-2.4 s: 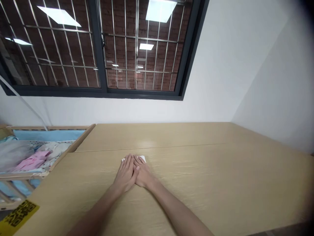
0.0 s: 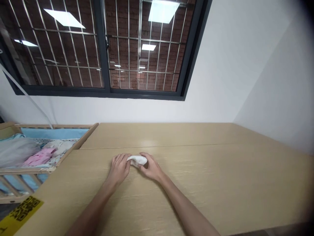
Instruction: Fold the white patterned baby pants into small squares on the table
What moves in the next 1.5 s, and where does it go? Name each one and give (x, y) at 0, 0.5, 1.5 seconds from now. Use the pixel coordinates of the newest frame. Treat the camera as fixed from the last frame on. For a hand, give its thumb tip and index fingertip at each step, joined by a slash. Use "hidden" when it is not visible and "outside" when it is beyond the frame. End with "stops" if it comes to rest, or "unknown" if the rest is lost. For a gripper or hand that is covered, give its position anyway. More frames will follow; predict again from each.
white patterned baby pants: (137, 161) (139, 168) (138, 168)
left hand: (129, 160)/(132, 157) (133, 170)/(130, 161) (146, 190)/(141, 178)
right hand: (140, 165)/(140, 154) (140, 156)/(141, 151) (136, 172)/(130, 164)

